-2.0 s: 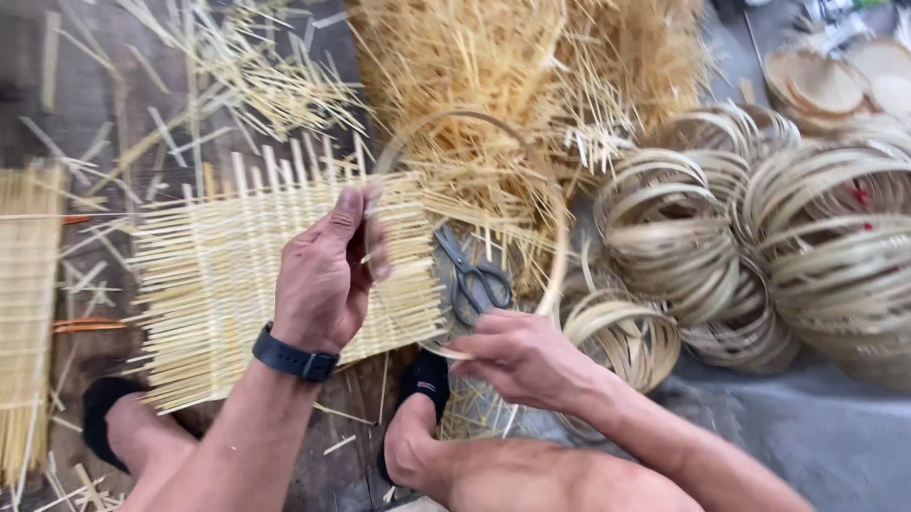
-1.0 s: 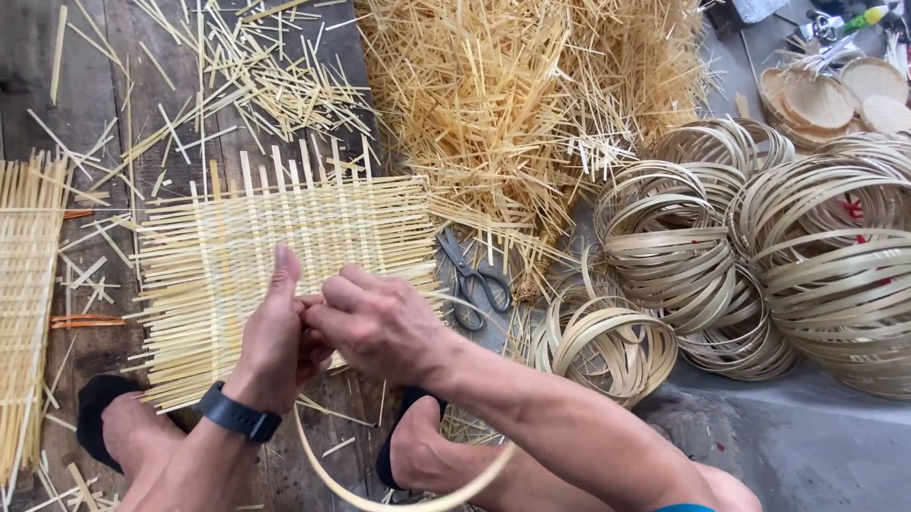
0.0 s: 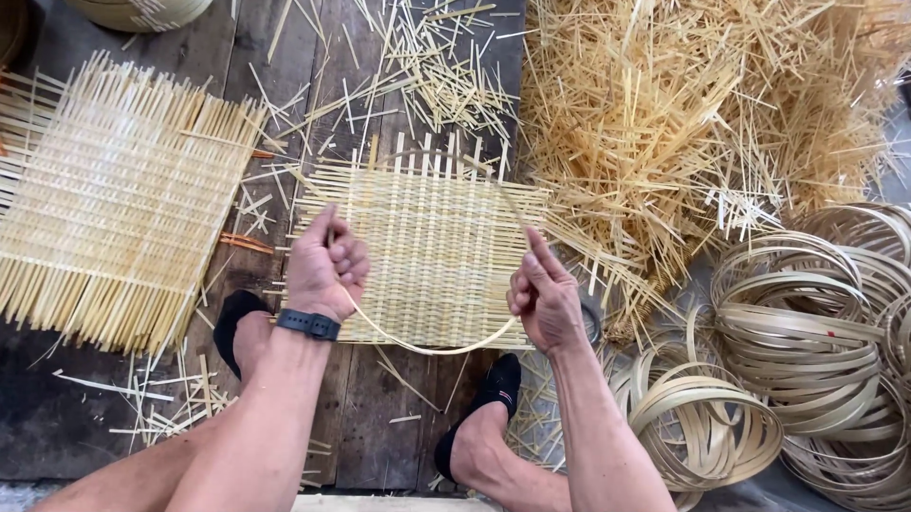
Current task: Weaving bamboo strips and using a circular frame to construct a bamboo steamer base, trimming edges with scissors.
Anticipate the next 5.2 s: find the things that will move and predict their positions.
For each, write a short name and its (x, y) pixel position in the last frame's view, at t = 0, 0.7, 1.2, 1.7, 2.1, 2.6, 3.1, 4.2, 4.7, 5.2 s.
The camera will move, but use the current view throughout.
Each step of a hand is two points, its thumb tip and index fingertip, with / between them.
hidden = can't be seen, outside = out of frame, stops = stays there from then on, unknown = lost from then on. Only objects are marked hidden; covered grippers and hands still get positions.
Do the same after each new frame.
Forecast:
bamboo hoop: (431, 252) (405, 256) (407, 255) (408, 258) (407, 266) (434, 251) (448, 251) hidden (414, 247) (437, 221)
woven bamboo mat: (427, 256) (427, 256) (427, 256) (427, 256) (427, 256) (437, 239) (453, 241) hidden (416, 244) (437, 224)
left hand: (329, 205)/(339, 227) (331, 247)/(327, 242) (335, 248)/(325, 240) (334, 245)/(327, 238) (335, 260)/(328, 254) (433, 183)/(432, 183) (440, 191)/(450, 183) (406, 183)/(404, 178) (365, 193)/(351, 200) (427, 200)/(397, 181)
right hand: (529, 258)/(527, 228) (478, 255)/(484, 240) (478, 254)/(483, 246) (478, 255)/(486, 248) (481, 270)/(485, 263) (379, 322)/(387, 275) (404, 289)/(404, 271) (456, 215)/(447, 239) (474, 200)/(466, 231) (620, 266)/(626, 275)

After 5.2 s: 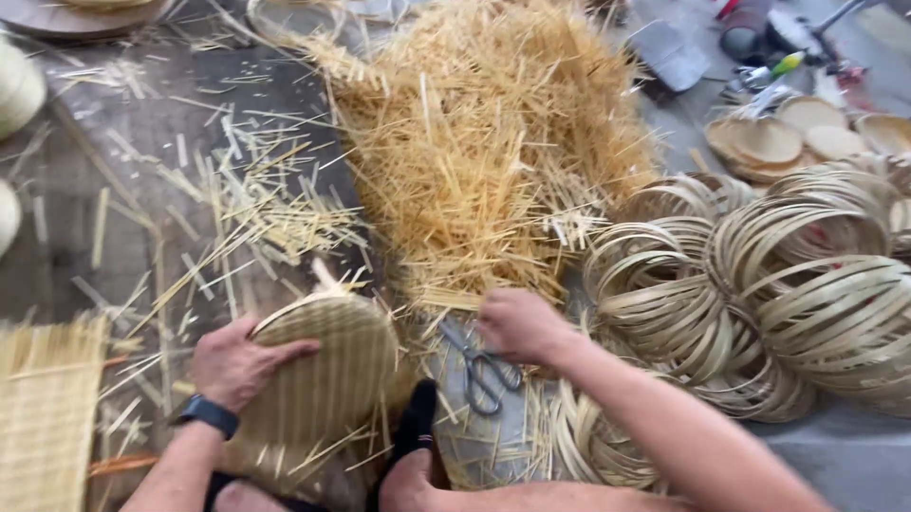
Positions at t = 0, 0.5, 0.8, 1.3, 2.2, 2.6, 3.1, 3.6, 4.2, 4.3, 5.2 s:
bamboo hoop: (316, 370) (310, 401) (303, 396) (305, 420) (325, 406) (332, 405) (338, 415) (332, 424) (331, 417) (337, 420) (319, 426)
woven bamboo mat: (316, 373) (302, 398) (295, 397) (298, 418) (319, 404) (329, 403) (338, 416) (332, 421) (323, 419) (328, 422) (318, 423)
grey scissors: (480, 368) (467, 378) (458, 381) (465, 425) (416, 359) (412, 348) (400, 357) (407, 354) (405, 347) (397, 345) (378, 340)
round wooden mold: hidden (310, 400) (304, 393) (306, 419) (325, 407) (332, 405) (339, 416) (333, 424) (333, 417) (338, 420) (320, 427)
left hand: (295, 358)/(261, 354) (323, 432)/(279, 410) (334, 408)/(267, 365) (342, 443)/(304, 375) (355, 434)/(336, 382) (373, 432)/(341, 373) (365, 455)/(362, 402) (351, 461)/(361, 421) (342, 445)/(302, 376) (341, 450)/(319, 374) (360, 437)/(312, 387)
right hand: (474, 333)/(486, 335) (475, 403)/(487, 374) (468, 419)/(473, 400) (458, 449)/(474, 432) (431, 375)/(445, 369) (426, 360)/(440, 362) (414, 371)/(434, 359) (427, 368)/(432, 360) (427, 366)/(434, 357) (415, 365)/(428, 348) (406, 368)/(406, 350)

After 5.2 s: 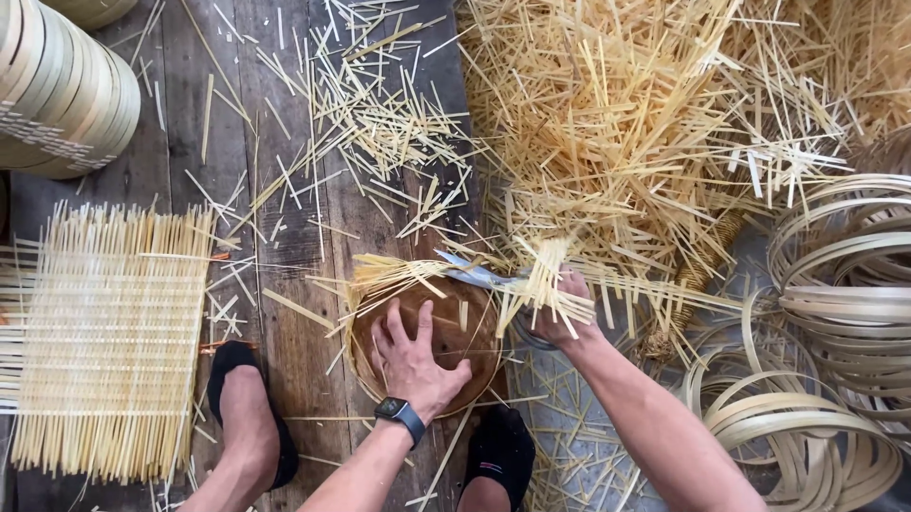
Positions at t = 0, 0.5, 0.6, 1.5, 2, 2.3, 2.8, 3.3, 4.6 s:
bamboo hoop: (426, 346) (425, 353) (424, 341) (426, 347) (429, 353) (423, 353) (444, 367) (430, 387) (404, 362)
woven bamboo mat: (426, 341) (425, 349) (424, 337) (426, 347) (429, 353) (423, 353) (444, 367) (430, 387) (404, 362)
grey scissors: (504, 284) (520, 302) (520, 291) (509, 289) (506, 294) (566, 305) (538, 391) stops
round wooden mold: (427, 346) (425, 353) (424, 341) (426, 347) (429, 353) (423, 353) (443, 367) (427, 389) (408, 360)
left hand: (465, 370)/(426, 303) (452, 380)/(430, 312) (465, 350)/(403, 292) (443, 374)/(416, 293) (431, 386)/(447, 310) (444, 378)/(439, 305) (472, 292)/(454, 282) (467, 308)/(456, 298) (387, 413)/(396, 404)
right hand: (531, 301)/(535, 280) (544, 301)/(549, 289) (545, 296)/(547, 286) (536, 316)/(547, 285) (536, 308)/(542, 288) (553, 311)/(561, 315) (535, 399)/(546, 397) (504, 353)/(509, 350) (472, 399)/(469, 389)

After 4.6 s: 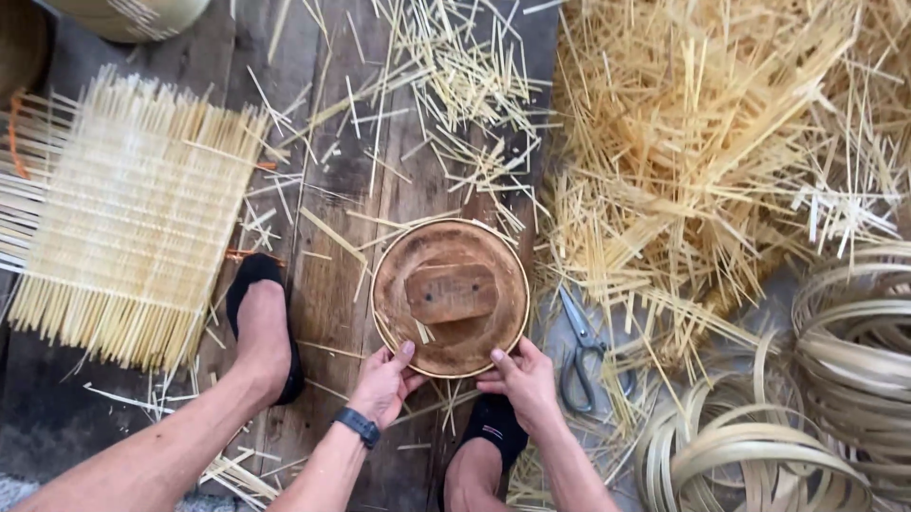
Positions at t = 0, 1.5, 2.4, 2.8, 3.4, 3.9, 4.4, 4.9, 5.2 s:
bamboo hoop: (450, 299) (410, 113) outside stops
woven bamboo mat: (450, 299) (410, 113) outside stops
round wooden mold: (450, 297) (571, 330) (452, 287) (452, 282) (447, 268) hidden hidden hidden hidden
woven bamboo mat: (139, 218) (139, 218) (130, 211) (139, 209) (100, 158) (448, 267) (445, 267) (461, 269) (463, 267)
left hand: (407, 342)/(415, 336) (352, 195)/(365, 197) (226, 259)/(176, 243) (222, 273)/(190, 255) (311, 306)/(319, 279) (410, 348)/(414, 309) (420, 301)/(396, 250) (528, 258)/(549, 253) (537, 250)/(566, 246)
right hand: (494, 349)/(491, 339) (569, 346)/(596, 315) (522, 316)/(506, 311) (523, 314)/(499, 314) (560, 293)/(553, 282) (558, 320)/(549, 311) (521, 325)/(555, 304) (529, 340)/(557, 328) (520, 346)/(553, 330)

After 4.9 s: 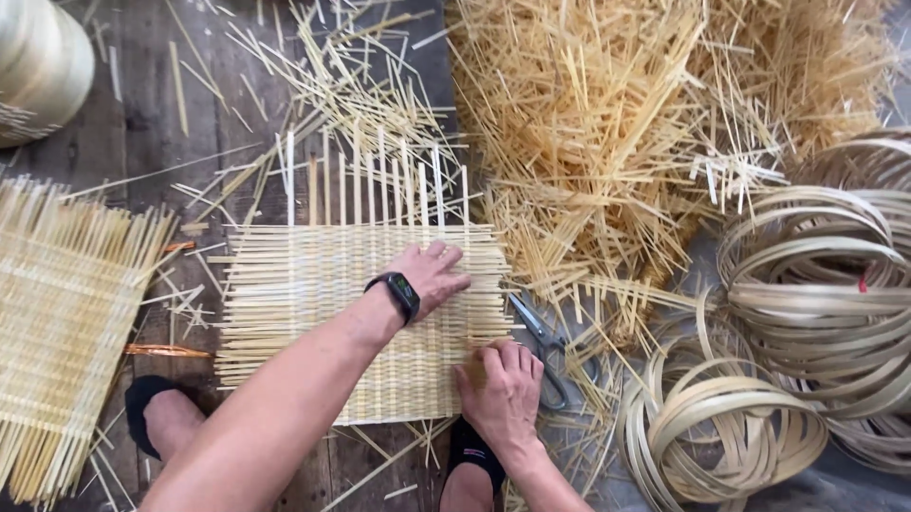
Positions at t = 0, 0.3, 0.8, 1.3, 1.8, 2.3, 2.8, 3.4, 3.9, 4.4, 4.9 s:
woven bamboo mat: (367, 316) (367, 314) (381, 303) (384, 308) (391, 294) (389, 303) (384, 296) (381, 298) (381, 292) (385, 282) (370, 318)
bamboo hoop: hidden hidden hidden hidden hidden hidden hidden hidden (824, 459) outside (476, 313)
left hand: (441, 289)/(462, 279) (447, 279)/(475, 270) (443, 287)/(475, 275) (423, 281)/(469, 270) (357, 339)/(314, 299) (366, 337)/(315, 298) (387, 384)/(411, 325) (391, 398)/(409, 329) (396, 396)/(414, 327) (419, 383)/(421, 314) (327, 303)/(374, 306)
right hand: (455, 368)/(479, 351) (449, 376)/(477, 353) (441, 375)/(481, 353) (458, 369)/(494, 345) (444, 334)/(476, 301) (452, 335)/(481, 302) (446, 329)/(473, 299) (582, 396)/(619, 381) (746, 470)/(824, 478) outside (640, 286)/(588, 284)

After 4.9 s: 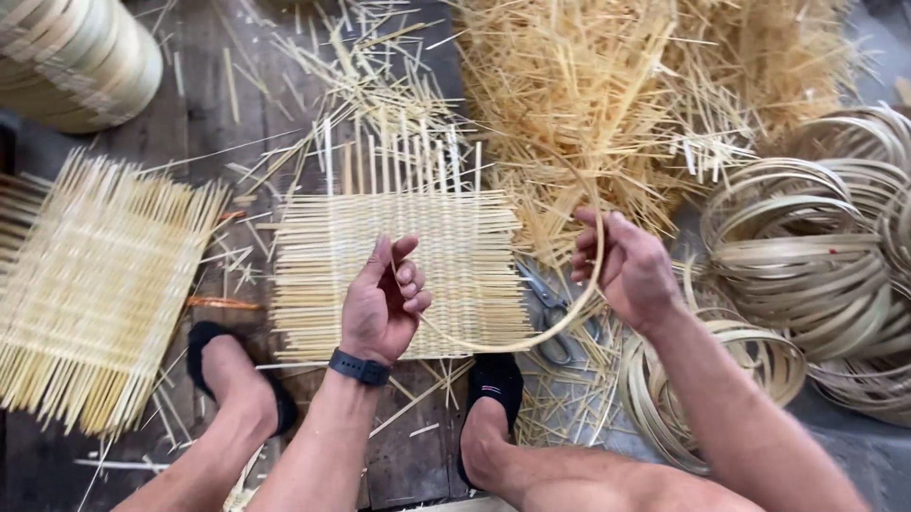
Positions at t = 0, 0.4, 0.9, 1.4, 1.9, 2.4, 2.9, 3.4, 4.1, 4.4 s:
bamboo hoop: (495, 245) (499, 320) (442, 260) (431, 274) (416, 273) (415, 275) (411, 281) (420, 284) (415, 286) (417, 277)
left hand: (378, 240)/(413, 245) (390, 256)/(413, 284) (478, 338)/(454, 347) (336, 229)/(367, 249) (334, 227)/(347, 242) (349, 281)/(342, 268) (346, 287)/(337, 280) (353, 287)/(342, 280) (402, 233)/(393, 220) (400, 221)/(400, 223)
right hand: (620, 213)/(580, 220) (534, 196)/(551, 234) (549, 166)/(520, 207) (500, 201)/(497, 235) (488, 242)/(490, 248) (483, 263)/(489, 259) (478, 265)/(481, 262) (487, 259)/(492, 257) (388, 363)/(386, 294) (388, 365)/(382, 307)

